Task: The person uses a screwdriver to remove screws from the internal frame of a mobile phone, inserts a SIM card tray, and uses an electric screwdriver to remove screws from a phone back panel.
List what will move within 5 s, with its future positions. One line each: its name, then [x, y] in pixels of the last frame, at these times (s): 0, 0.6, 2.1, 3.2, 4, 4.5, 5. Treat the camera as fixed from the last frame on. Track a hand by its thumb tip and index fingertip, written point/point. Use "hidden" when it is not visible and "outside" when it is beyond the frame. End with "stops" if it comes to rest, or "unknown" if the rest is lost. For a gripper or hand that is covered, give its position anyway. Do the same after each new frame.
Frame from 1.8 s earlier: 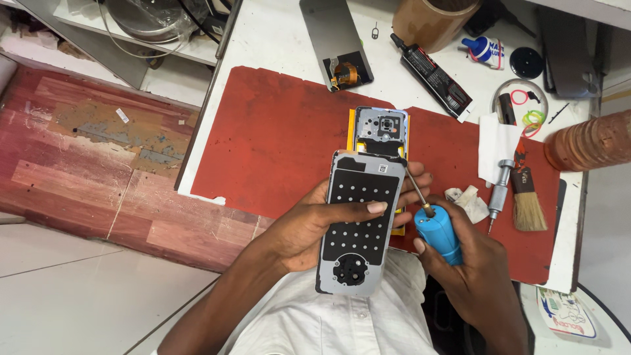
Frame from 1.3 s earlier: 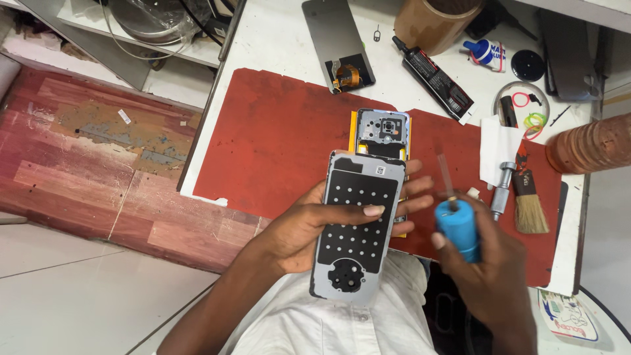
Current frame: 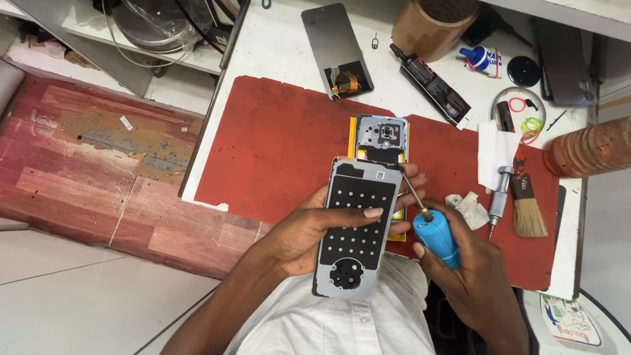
grey phone back panel with dotted black pad: [357, 229] [358, 231] [363, 237] [290, 153] stops
blue electric screwdriver: [438, 238] [441, 236] [469, 228] [390, 268] [382, 276] stops
left hand: [378, 215]/[402, 167] [378, 218]/[402, 167] [383, 226]/[401, 157] [317, 134]/[350, 99] [322, 134]/[356, 116] [322, 136]/[355, 119] [319, 137]/[353, 122]
right hand: [414, 246]/[427, 205] [419, 243]/[428, 201] [438, 227]/[451, 185] [372, 265]/[368, 220] [364, 265]/[362, 234] stops

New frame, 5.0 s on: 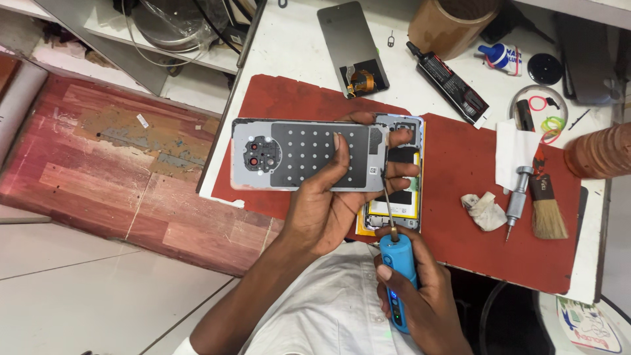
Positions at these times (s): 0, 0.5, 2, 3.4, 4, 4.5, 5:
grey phone back panel with dotted black pad: [309, 155] [308, 155] [313, 159] [319, 163] [319, 167] [319, 164] [313, 161]
blue electric screwdriver: [398, 277] [400, 277] [401, 272] [404, 266] [403, 266] [407, 265] [410, 265]
left hand: [335, 136]/[370, 121] [336, 133]/[372, 118] [342, 140]/[377, 122] [347, 145]/[397, 131] [348, 148]/[399, 135] [349, 148]/[402, 143] [346, 148]/[399, 148]
right hand: [380, 267]/[381, 235] [379, 266]/[382, 230] [380, 256]/[384, 224] [384, 253]/[389, 221] [385, 253]/[391, 222] stops

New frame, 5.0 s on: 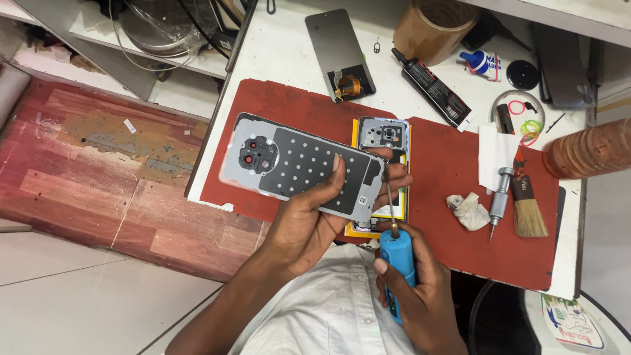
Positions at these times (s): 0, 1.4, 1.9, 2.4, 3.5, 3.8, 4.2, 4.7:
grey phone back panel with dotted black pad: [302, 168] [302, 165] [304, 167] [311, 166] [309, 168] [311, 169] [321, 174] [323, 174]
blue electric screwdriver: [398, 269] [416, 263] [423, 264] [428, 263] [435, 267] stops
left hand: [334, 155]/[386, 155] [354, 191]/[387, 173] [356, 192]/[389, 179] [359, 192]/[389, 184] [357, 192]/[387, 182] [357, 198]/[388, 187] [366, 205]/[399, 197] [366, 208]/[395, 199]
right hand: [377, 260]/[383, 229] [390, 270]/[392, 223] [397, 271]/[401, 229] [401, 271]/[406, 231] [409, 272]/[418, 235] [410, 273]/[420, 233] [405, 271]/[413, 228] [408, 271]/[418, 231]

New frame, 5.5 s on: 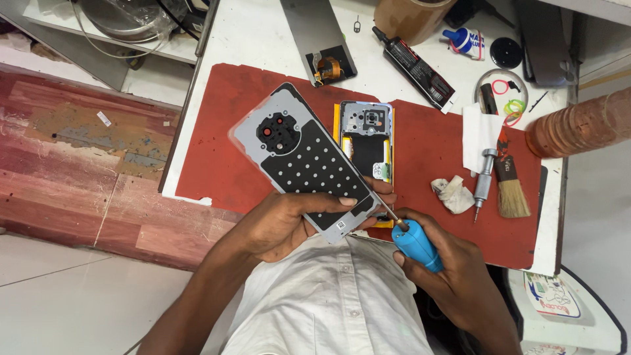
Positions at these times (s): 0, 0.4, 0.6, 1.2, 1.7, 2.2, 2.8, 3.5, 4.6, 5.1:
grey phone back panel with dotted black pad: [305, 163] [308, 166] [309, 167] [314, 171] [309, 169] [308, 165] [319, 180] [324, 166] [320, 172] [326, 167]
blue electric screwdriver: [417, 247] [415, 245] [415, 244] [416, 242] [440, 250] [418, 251] [440, 250] [402, 259] [428, 258] [392, 262]
left hand: [347, 203]/[377, 190] [350, 206]/[383, 192] [353, 209]/[384, 194] [354, 215]/[384, 198] [356, 217]/[392, 175] [359, 206]/[395, 181] [360, 190]/[369, 157] [361, 188]/[378, 174] [354, 191]/[363, 151] [349, 173]/[373, 164]
right hand: [392, 255]/[401, 213] [389, 253]/[399, 209] [393, 253]/[399, 208] [393, 252]/[401, 211] [418, 258]/[422, 214] [392, 259]/[397, 219] [412, 252]/[413, 207] [382, 263]/[382, 222] [407, 257]/[409, 217] [372, 263]/[372, 222]

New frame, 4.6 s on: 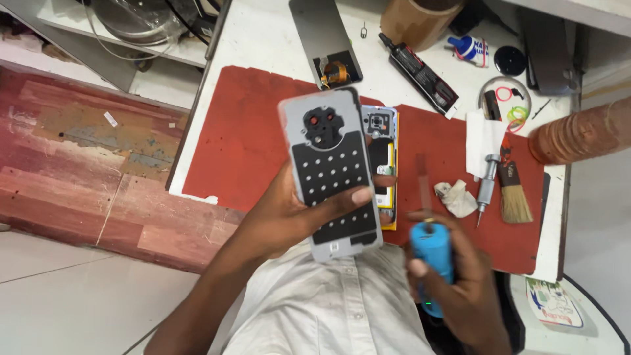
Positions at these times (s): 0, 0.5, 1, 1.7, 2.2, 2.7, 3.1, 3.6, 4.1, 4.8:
grey phone back panel with dotted black pad: [330, 175] [336, 170] [333, 172] [342, 180] [344, 181] [339, 179] [340, 182] [348, 185] [333, 172] [355, 185]
blue electric screwdriver: [433, 262] [397, 266] [394, 264] [398, 260] [400, 259] [398, 263] [400, 262] [403, 258] [438, 259] [403, 258]
left hand: [364, 194]/[372, 155] [359, 176]/[382, 168] [373, 197]/[378, 173] [372, 200]/[385, 176] [370, 196]/[388, 175] [361, 189]/[382, 175] [360, 191]/[381, 175] [368, 196]/[388, 181] [362, 190]/[379, 150] [374, 186]/[397, 167]
right hand: [412, 260]/[415, 221] [377, 266]/[378, 225] [374, 264]/[377, 226] [375, 259]/[382, 224] [377, 257]/[384, 221] [378, 265]/[383, 228] [378, 265]/[384, 228] [381, 258]/[389, 222] [420, 255]/[428, 215] [381, 256]/[386, 222]

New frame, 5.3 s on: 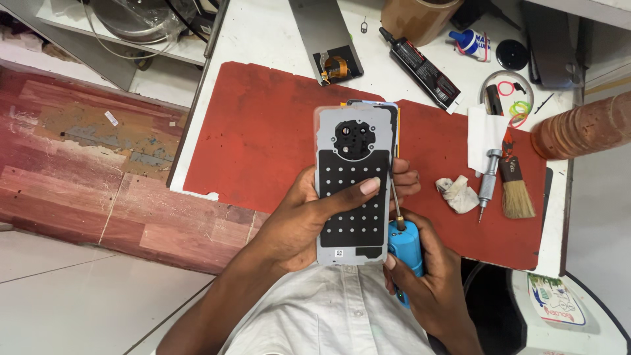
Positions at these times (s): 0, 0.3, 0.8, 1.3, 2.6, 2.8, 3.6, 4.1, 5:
grey phone back panel with dotted black pad: [354, 185] [357, 188] [362, 194] [366, 196] [351, 198] [353, 197] [353, 202] [355, 207] [356, 209]
left hand: [373, 181]/[397, 162] [373, 182]/[399, 163] [380, 189]/[404, 170] [385, 193]/[408, 172] [388, 197]/[398, 144] [392, 196]/[400, 150] [391, 200]/[401, 162] stops
right hand: [386, 252]/[389, 218] [386, 250]/[392, 215] [389, 249]/[397, 211] [391, 245]/[402, 208] [392, 265]/[395, 223] [387, 264]/[391, 224] [387, 259]/[392, 223] [389, 256]/[395, 218] [389, 256]/[395, 218]

